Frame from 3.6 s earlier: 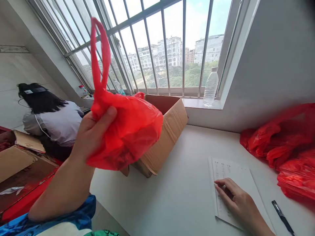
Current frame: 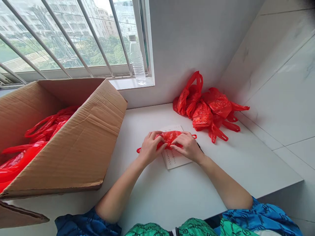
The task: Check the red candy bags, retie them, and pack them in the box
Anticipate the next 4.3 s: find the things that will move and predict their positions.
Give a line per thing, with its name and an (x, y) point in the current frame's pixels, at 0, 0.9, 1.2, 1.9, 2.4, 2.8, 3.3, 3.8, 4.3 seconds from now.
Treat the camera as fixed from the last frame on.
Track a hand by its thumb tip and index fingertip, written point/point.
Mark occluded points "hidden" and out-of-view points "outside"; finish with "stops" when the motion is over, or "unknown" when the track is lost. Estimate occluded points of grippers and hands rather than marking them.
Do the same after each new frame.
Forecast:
red plastic candy bag: (170, 138) (164, 136) (166, 141) (169, 144) (167, 145) (165, 146) (167, 146) (167, 146) (164, 149)
left hand: (166, 145)/(164, 144) (154, 133)/(159, 134) (157, 136)/(162, 138) (166, 147)/(166, 134) (167, 150)/(162, 134) (156, 140)/(157, 131) (166, 145)/(166, 134) (165, 145)/(166, 134) (157, 139)/(157, 132)
right hand: (172, 145)/(173, 145) (179, 136)/(181, 127) (173, 141)/(173, 140) (170, 145)/(170, 131) (166, 148)/(170, 131) (172, 141)/(171, 130) (166, 143)/(164, 132) (165, 143)/(164, 133) (168, 144)/(168, 135)

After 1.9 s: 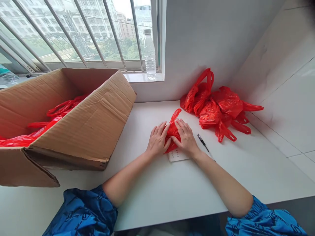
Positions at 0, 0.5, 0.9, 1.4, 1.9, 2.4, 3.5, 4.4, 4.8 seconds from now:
red plastic candy bag: (172, 136) (170, 138) (168, 138) (170, 138) (170, 137) (168, 140) (176, 131) (173, 137) (174, 137)
left hand: (170, 137)/(170, 125) (170, 141)/(167, 126) (160, 130)/(161, 122) (169, 137)/(170, 126) (169, 137)/(171, 127) (161, 130)/(162, 124) (166, 127)/(162, 125) (168, 137)/(172, 128) (171, 138)/(173, 125)
right hand: (173, 136)/(175, 122) (169, 140)/(175, 124) (175, 133)/(176, 122) (169, 135)/(169, 125) (169, 134)/(169, 125) (172, 135)/(172, 127) (186, 129)/(183, 125) (174, 141)/(175, 128) (174, 138)/(175, 126)

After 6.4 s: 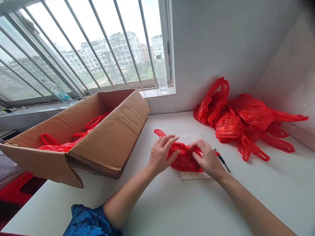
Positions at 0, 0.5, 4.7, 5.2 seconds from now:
red plastic candy bag: (186, 158) (93, 197) (63, 131) (101, 101)
left hand: (179, 151)/(179, 139) (124, 155)/(129, 156) (102, 121)/(106, 117) unknown
right hand: (195, 152)/(191, 151) (184, 164)/(178, 153) unknown

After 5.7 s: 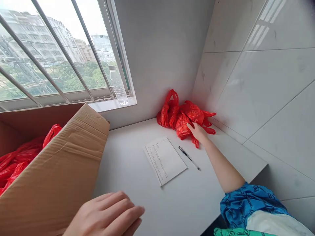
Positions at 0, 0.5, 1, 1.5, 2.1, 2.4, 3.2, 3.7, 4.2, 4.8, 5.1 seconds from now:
red plastic candy bag: (185, 127) (174, 129) (158, 154) (155, 159) (156, 157) (156, 159) (154, 164) (163, 161) (161, 163) (163, 164) (164, 164)
left hand: (142, 212)/(155, 206) (146, 171)/(151, 169) (152, 160)/(152, 154) (148, 158)/(147, 153) (160, 165)/(158, 152) (152, 160)/(153, 163) (150, 159)/(147, 152) (153, 157)/(152, 149) (148, 154)/(151, 163) stops
right hand: (188, 125)/(191, 125) (181, 135)/(177, 130) (165, 156)/(168, 156) (168, 153)/(166, 151) (162, 158)/(160, 151) (163, 157)/(170, 160) (159, 158)/(160, 144) (161, 158)/(158, 151) (165, 152)/(160, 151) (162, 156)/(161, 152) (164, 152)/(162, 156)

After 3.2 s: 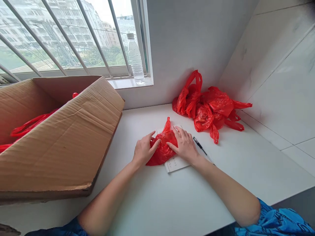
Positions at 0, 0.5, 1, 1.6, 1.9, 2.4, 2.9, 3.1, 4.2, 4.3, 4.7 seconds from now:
red plastic candy bag: (163, 146) (173, 144) (171, 147) (173, 148) (174, 148) (169, 144) (168, 151) (165, 152) (172, 145) (173, 145) (171, 148)
left hand: (159, 141)/(156, 133) (162, 139)/(162, 130) (157, 135)/(159, 144) (158, 136)/(162, 145) (158, 136)/(161, 146) (158, 136)/(163, 134) (158, 138)/(165, 140) (157, 139)/(165, 140) (150, 135)/(154, 133) (157, 138)/(155, 130) (159, 143)/(164, 144)
right hand: (168, 142)/(171, 128) (172, 142)/(169, 134) (177, 135)/(170, 134) (173, 140)/(172, 136) (176, 135)/(173, 139) (177, 139)/(176, 133) (176, 137)/(171, 137) (174, 138)/(170, 138) (179, 137)/(175, 132) (181, 136)/(180, 135) (174, 143)/(175, 142)

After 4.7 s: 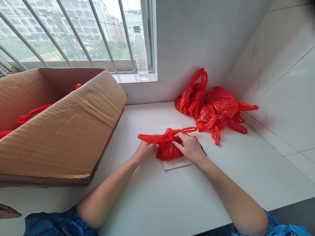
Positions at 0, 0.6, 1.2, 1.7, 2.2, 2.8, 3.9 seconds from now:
red plastic candy bag: (170, 146) (169, 148) (167, 144) (167, 145) (166, 147) (166, 145) outside
left hand: (159, 140)/(163, 141) (166, 140)/(168, 141) (156, 134)/(157, 130) (166, 146)/(168, 132) unknown
right hand: (174, 141)/(174, 140) (175, 140)/(172, 138) (177, 145)/(176, 139) (166, 142)/(169, 130) (166, 143)/(168, 131) (166, 143)/(168, 131) (173, 141)/(172, 138)

